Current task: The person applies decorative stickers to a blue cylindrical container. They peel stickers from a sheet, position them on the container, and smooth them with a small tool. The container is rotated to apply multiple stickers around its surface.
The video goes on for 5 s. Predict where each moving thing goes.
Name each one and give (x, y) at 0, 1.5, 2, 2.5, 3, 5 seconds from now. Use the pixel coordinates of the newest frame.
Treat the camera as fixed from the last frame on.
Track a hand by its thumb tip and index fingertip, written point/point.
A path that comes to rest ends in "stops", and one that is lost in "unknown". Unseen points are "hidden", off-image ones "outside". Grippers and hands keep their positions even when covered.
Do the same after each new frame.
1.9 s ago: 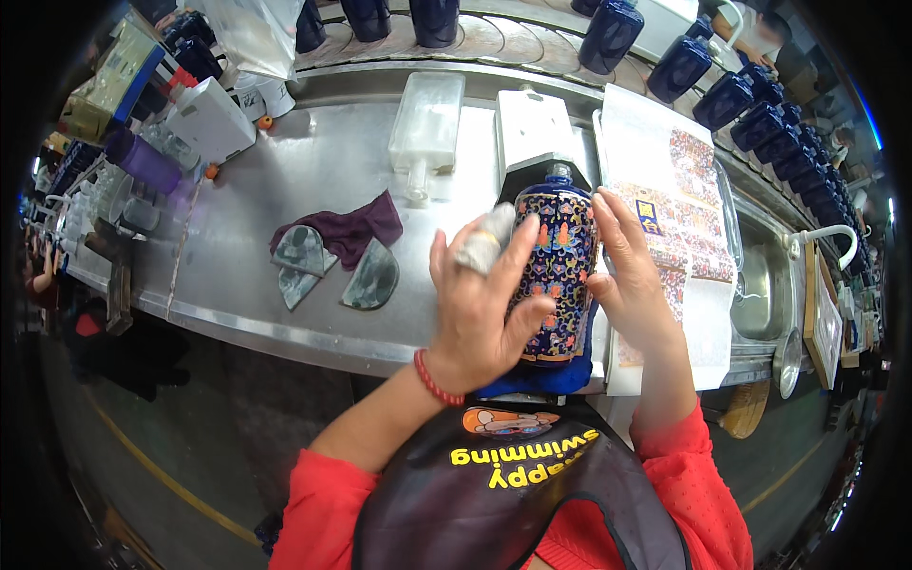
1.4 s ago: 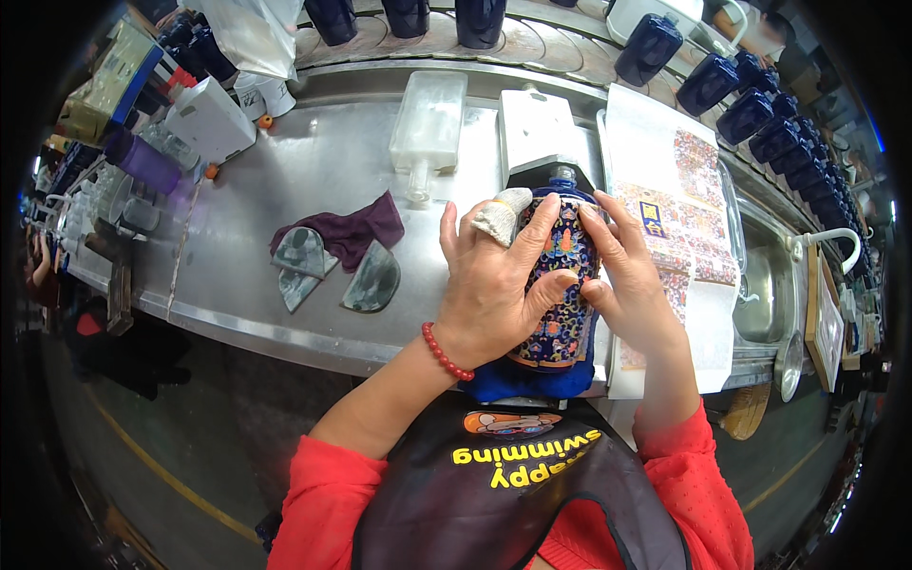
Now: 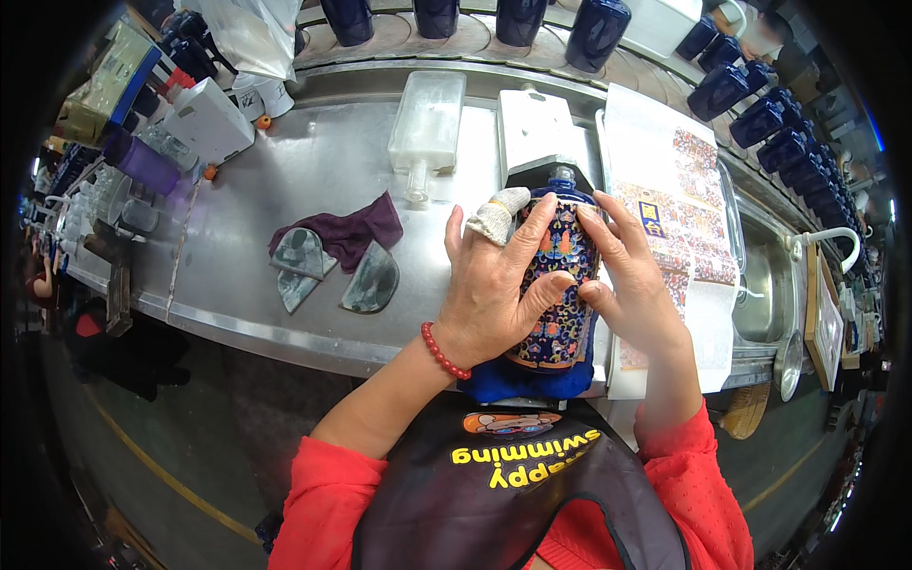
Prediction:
left hand: (571, 282)/(545, 200) (552, 326)/(543, 233) (545, 324)/(551, 247) (548, 328)/(554, 248) (528, 371)/(543, 330) (517, 365)/(509, 326)
right hand: (571, 288)/(579, 213) (585, 319)/(598, 231) (566, 352)/(591, 250) (564, 360)/(594, 247) (563, 359)/(592, 252) (551, 363)/(552, 358)

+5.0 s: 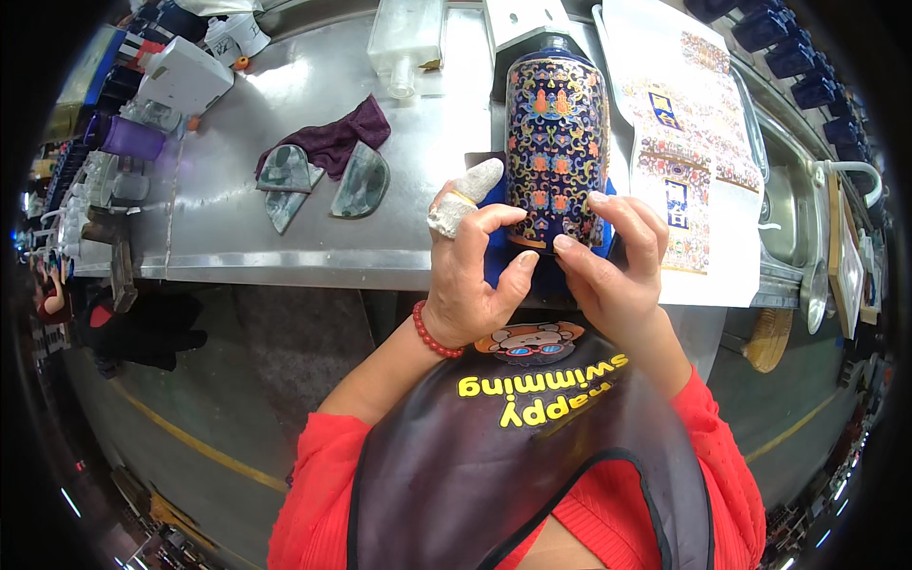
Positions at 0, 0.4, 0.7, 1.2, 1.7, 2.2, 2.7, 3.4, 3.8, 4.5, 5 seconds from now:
black-handled blade tool: hidden hidden hidden (649, 228) (601, 246) (611, 238) (611, 240) (657, 240) hidden hidden hidden
left hand: (526, 259)/(513, 212) (524, 257)/(512, 212) (525, 257)/(518, 216) (560, 242)/(581, 205) (557, 227)/(574, 185) (558, 222)/(574, 183) (556, 221)/(569, 183) (552, 214)/(545, 161) (550, 213)/(552, 158) (554, 214)/(553, 158) (558, 215)/(556, 156)
right hand: (565, 256)/(564, 245) (568, 253)/(577, 242) (586, 239)/(596, 232) (620, 220)/(637, 177) (610, 257)/(629, 254) (604, 277)/(607, 257) (606, 284)/(608, 258) (671, 207)/(651, 184) (610, 216)/(601, 199) (591, 211)/(606, 198) (598, 211)/(607, 198)

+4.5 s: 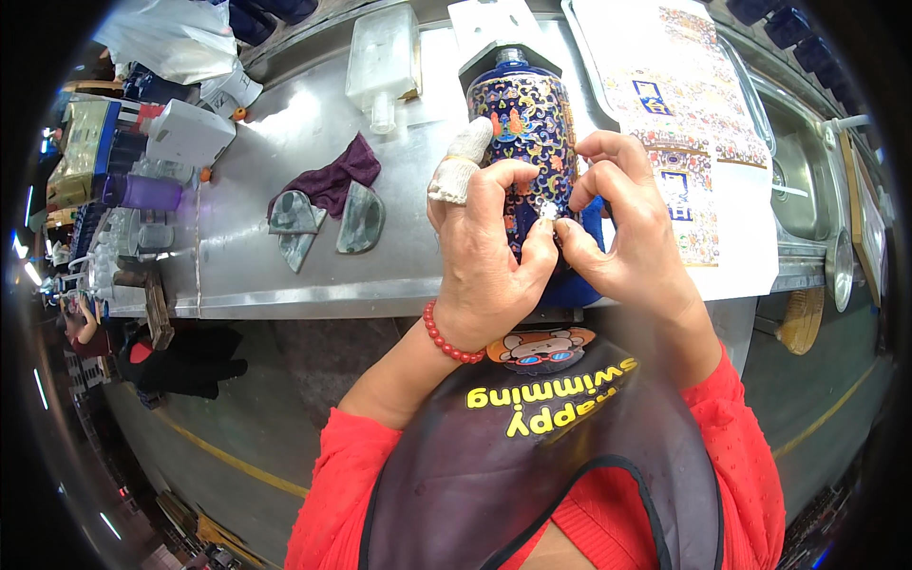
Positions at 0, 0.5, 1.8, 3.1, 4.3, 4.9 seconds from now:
blue bottle with floral decal: (524, 157) (524, 156) (527, 155) (529, 154) (545, 150) (546, 132)
black-handled blade tool: hidden hidden hidden (589, 245) (648, 209) (657, 192)
left hand: (537, 231)/(524, 176) (540, 231)/(527, 173) (542, 229)/(531, 169) (547, 234)/(533, 164) (610, 240)/(588, 182) (609, 201)/(608, 159)
right hand: (574, 222)/(586, 207) (581, 221)/(587, 207) (589, 212)/(603, 191) (599, 256)/(597, 244) (656, 172)/(648, 156) (670, 149)/(656, 127)

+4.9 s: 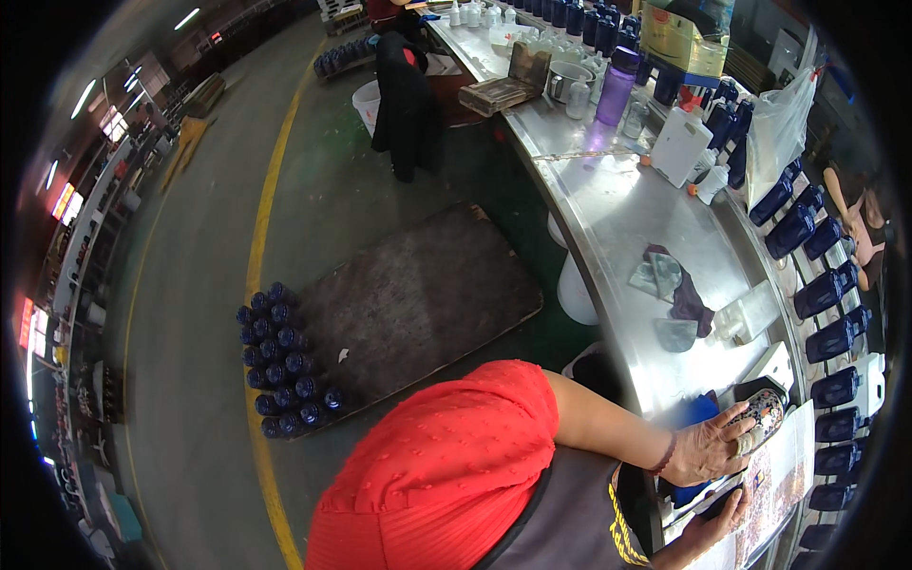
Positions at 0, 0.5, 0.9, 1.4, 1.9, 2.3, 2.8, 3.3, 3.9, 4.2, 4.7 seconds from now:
blue bottle with floral decal: (750, 425) (751, 430) (741, 437) (729, 433) (732, 411) (735, 416) stops
black-handled blade tool: (708, 503) (718, 505) (715, 513) (705, 514) (705, 472) (711, 472) stops
left hand: (723, 471)/(746, 459) (711, 486)/(754, 445) (702, 495)/(742, 440) (697, 463)/(724, 424) (705, 424)/(718, 405) (709, 433)/(724, 413) (703, 437)/(721, 417) (706, 435)/(722, 420) (709, 425)/(722, 419) (712, 432)/(724, 424) (709, 437)/(720, 432)
right hand: (739, 495)/(744, 483) (742, 495)/(748, 484) (740, 505)/(745, 493) (717, 501)/(724, 494) (715, 460)/(717, 459) stops

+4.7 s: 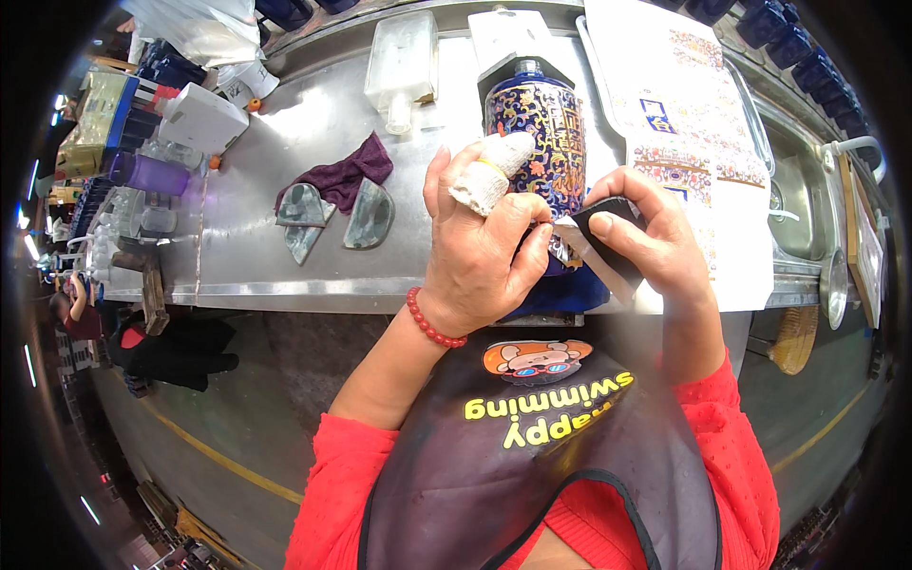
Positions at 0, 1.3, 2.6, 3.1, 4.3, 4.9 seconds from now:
blue bottle with floral decal: (536, 162) (544, 166) (558, 169) (555, 178) (556, 167) (556, 165)
left hand: (540, 232)/(540, 215) (522, 258)/(500, 222) (560, 283)/(512, 181) (580, 290)/(507, 175) (556, 270)/(492, 166) (529, 270)/(491, 168)
right hand: (589, 223)/(589, 206) (591, 284)/(551, 254) (609, 224)/(613, 157) (578, 184)/(572, 112) (576, 197)/(575, 116) (579, 265)/(589, 186)

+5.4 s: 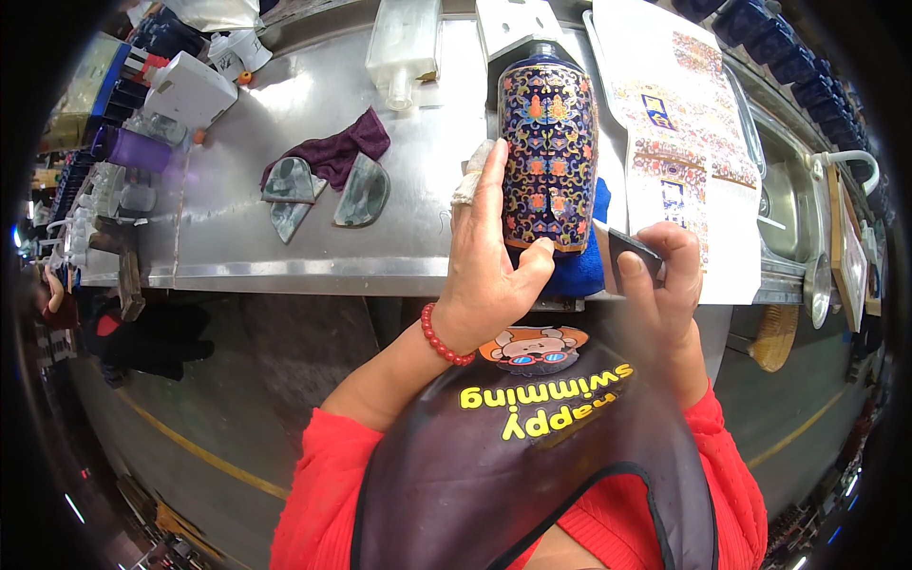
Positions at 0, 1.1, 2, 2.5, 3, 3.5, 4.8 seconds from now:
blue bottle with floral decal: (549, 151) (535, 149) (535, 150) (534, 149) (547, 155) (555, 149) (530, 145)
black-handled blade tool: (627, 254) (592, 261) (601, 244) (602, 239) (638, 233) hidden (628, 191)
green marbled scraper: (362, 192) (362, 192) (362, 192) (362, 192) (362, 192) (354, 174) (591, 241)
left hand: (533, 239)/(495, 143) (557, 235)/(510, 136) (550, 226)/(506, 130) (551, 226)/(507, 130) (526, 207)/(488, 142) (364, 191)/(342, 172) (547, 275)/(564, 239)
right hand: (617, 253)/(642, 230) (599, 266)/(617, 271) (604, 268)/(611, 254) (607, 271)/(609, 251) (636, 226)/(647, 203) (630, 197)/(633, 171) (607, 264)/(601, 230)

